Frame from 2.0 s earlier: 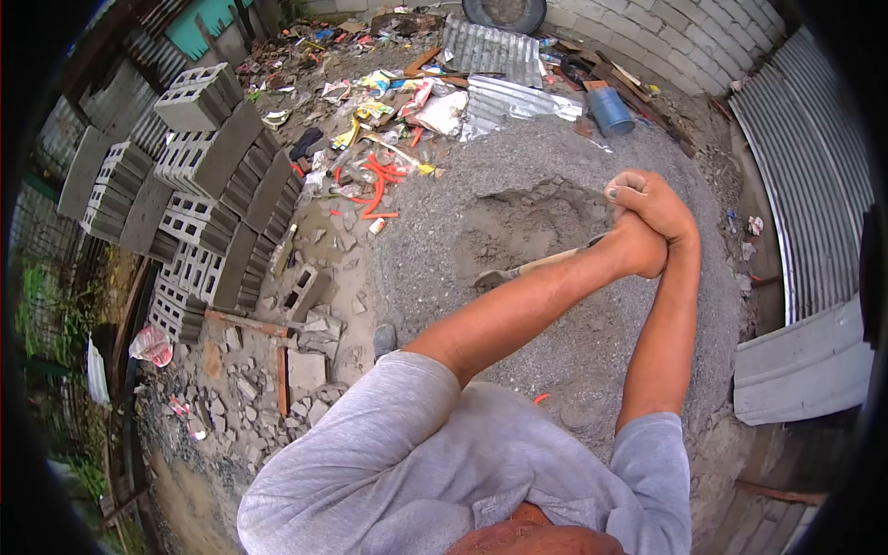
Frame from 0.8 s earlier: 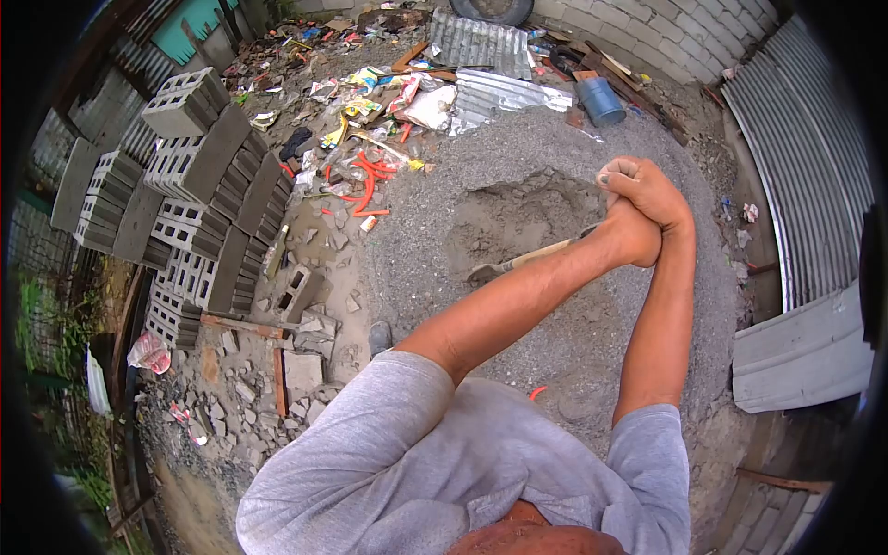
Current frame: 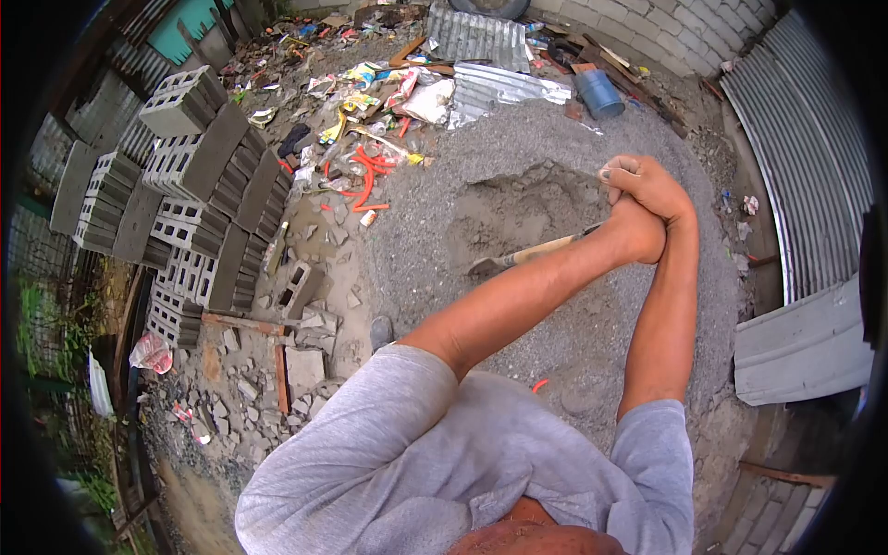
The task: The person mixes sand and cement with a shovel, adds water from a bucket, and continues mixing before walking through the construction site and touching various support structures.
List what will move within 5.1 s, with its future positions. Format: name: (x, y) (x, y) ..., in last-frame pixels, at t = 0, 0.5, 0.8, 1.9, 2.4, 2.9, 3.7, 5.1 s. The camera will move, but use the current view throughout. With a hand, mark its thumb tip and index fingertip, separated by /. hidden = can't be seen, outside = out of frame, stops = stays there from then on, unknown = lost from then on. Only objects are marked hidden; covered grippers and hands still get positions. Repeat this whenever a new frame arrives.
shovel with wooden handle: (544, 248) (529, 245) (524, 239) (533, 238) (531, 236) (533, 236) hidden (600, 263)
left hand: (661, 238)/(660, 222) (649, 231)/(651, 211) (644, 221)/(648, 204) (651, 221)/(655, 205) (647, 218)/(649, 204) (648, 219)/(648, 207) (653, 217)/(654, 202) (662, 236)/(659, 222)
right hand: (607, 177)/(608, 183) (592, 159)/(598, 171) (583, 150)/(593, 161) (600, 149)/(605, 160) (597, 145)/(603, 157) (599, 148)/(605, 158) (603, 150)/(604, 159) (609, 168)/(607, 163)

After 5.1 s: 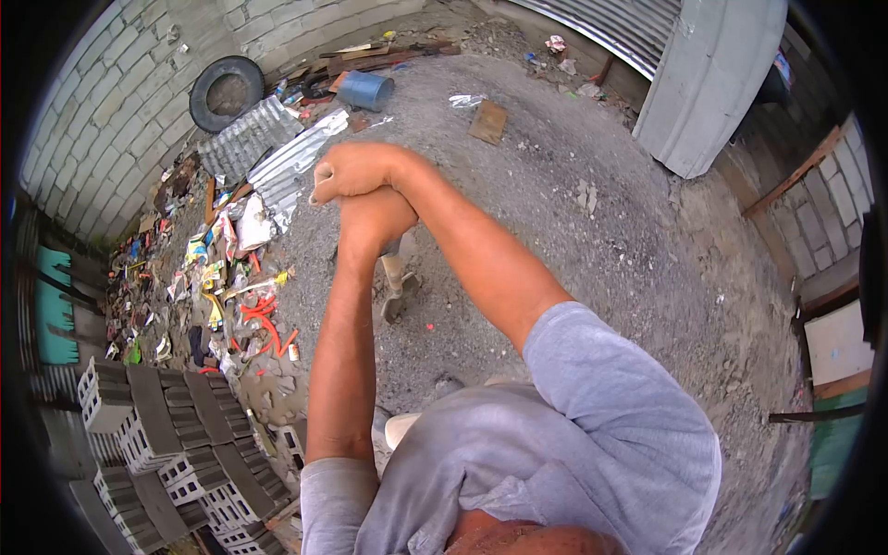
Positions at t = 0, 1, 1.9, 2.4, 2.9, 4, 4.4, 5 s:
shovel with wooden handle: (393, 266) (416, 258) (375, 261) (376, 258) (392, 255) stops
left hand: (419, 188)/(410, 179) (421, 185)/(418, 172) (391, 185)/(386, 176) (387, 184)/(385, 174) (398, 169)/(394, 164) (405, 183)/(398, 171) stops
right hand: (320, 200)/(326, 190) (326, 191)/(332, 181) (304, 193)/(308, 187) (299, 191)/(308, 185) (307, 191)/(312, 183) stops

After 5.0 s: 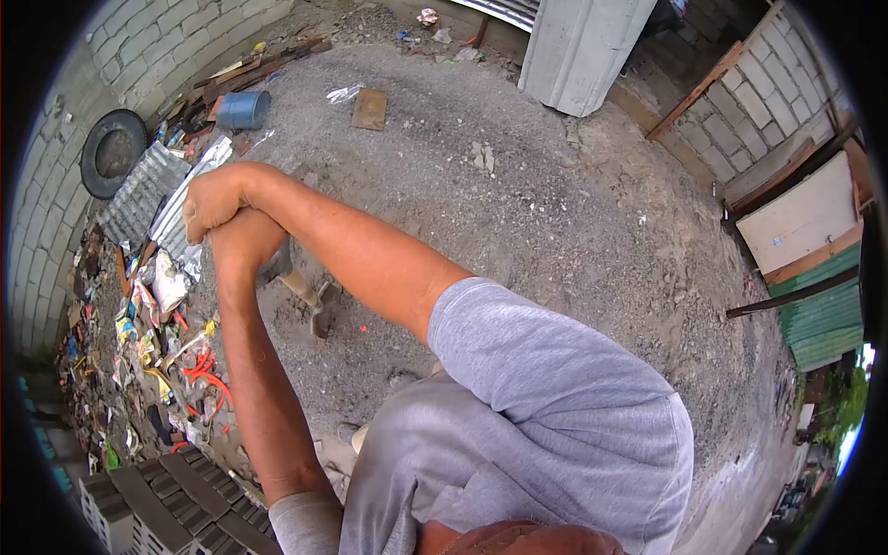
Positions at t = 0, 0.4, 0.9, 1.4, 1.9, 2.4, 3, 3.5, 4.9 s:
shovel with wooden handle: (294, 282) (296, 281) (302, 286) (305, 287) (300, 290) (299, 287) (331, 275) (359, 263) (347, 275)
left hand: (284, 206)/(275, 190) (282, 203)/(277, 193) (290, 210)/(284, 199) (292, 212)/(286, 201) (284, 213)/(275, 202) (286, 210)/(281, 200) (329, 197)/(324, 177) unknown
right hand: (199, 241)/(199, 233) (198, 243)/(199, 234) (203, 246)/(205, 238) (206, 249)/(208, 240) (203, 253)/(203, 243) (200, 251)/(203, 240) (245, 220)/(246, 211) (286, 195)/(291, 192) (275, 221)/(277, 216)

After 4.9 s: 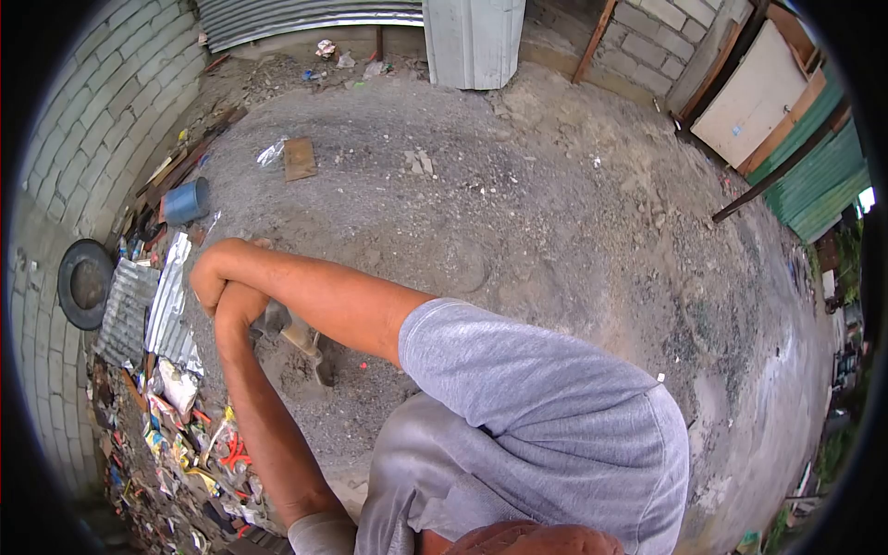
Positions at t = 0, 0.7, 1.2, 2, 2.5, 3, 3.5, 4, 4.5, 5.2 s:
shovel with wooden handle: (296, 334) (277, 362) (279, 366) (280, 357) (273, 353) (267, 359) (254, 362) (233, 354) (244, 369) (268, 361)
right hand: (218, 313)/(220, 306) (210, 325)/(213, 315) (208, 334)/(211, 324) (202, 337)/(205, 328) (200, 330)/(202, 321) (205, 323)/(206, 318) (196, 326)/(200, 320) (176, 350)/(183, 342) (188, 343)/(191, 338) (205, 352)/(204, 349)

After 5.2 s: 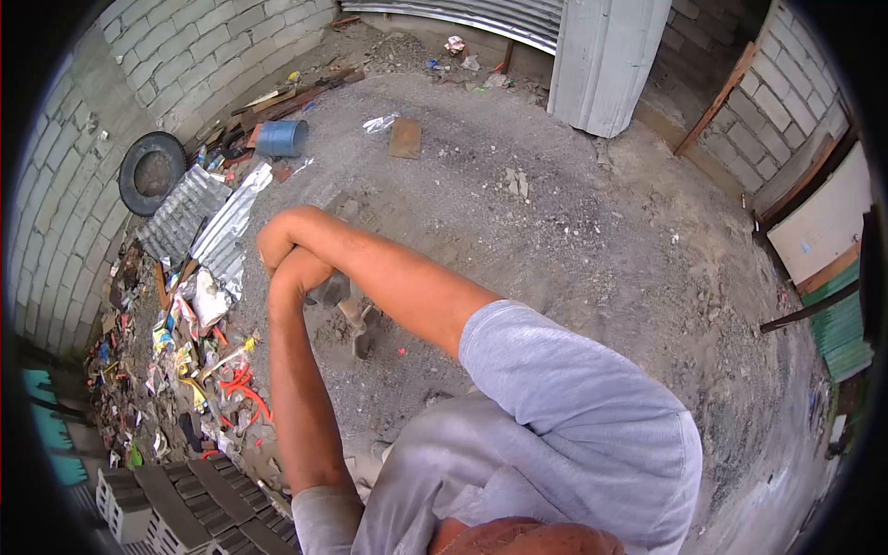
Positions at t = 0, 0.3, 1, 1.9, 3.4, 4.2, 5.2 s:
right hand: (286, 275)/(284, 273) (283, 283)/(279, 280) (288, 279)/(283, 275) (283, 286)/(281, 279) (279, 281)/(275, 275) (277, 285)/(279, 279) (269, 300)/(284, 300)

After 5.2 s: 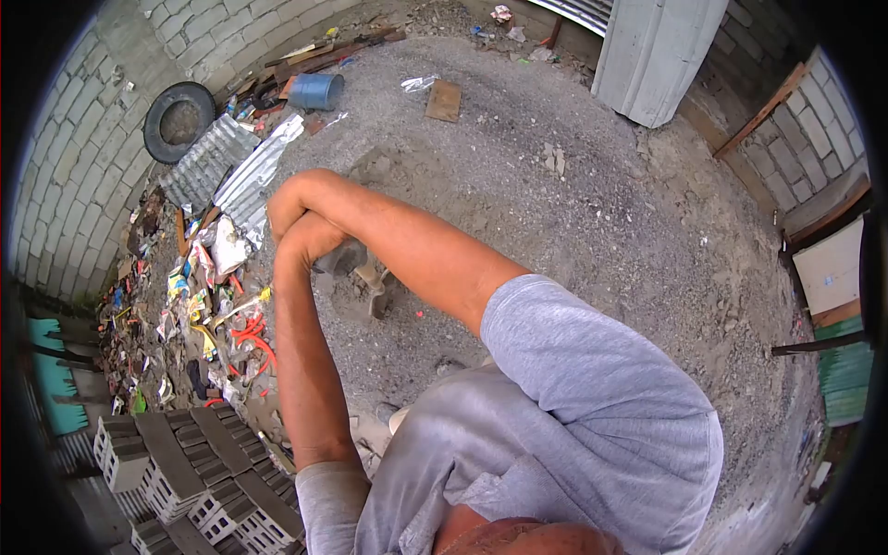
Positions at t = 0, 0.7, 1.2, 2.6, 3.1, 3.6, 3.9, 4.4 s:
left hand: (354, 227)/(357, 209) (370, 221)/(369, 205) (376, 225)/(377, 204) (370, 223)/(373, 202) (363, 223)/(368, 204) (358, 223)/(362, 207) (360, 222)/(363, 207) (352, 219)/(356, 203)
right hand: (290, 252)/(307, 252) (296, 245)/(294, 240) (297, 240)/(293, 237) (330, 206)/(344, 194) (331, 202)/(349, 187) (325, 207)/(340, 195) (330, 199)/(343, 189) (324, 200)/(337, 192)

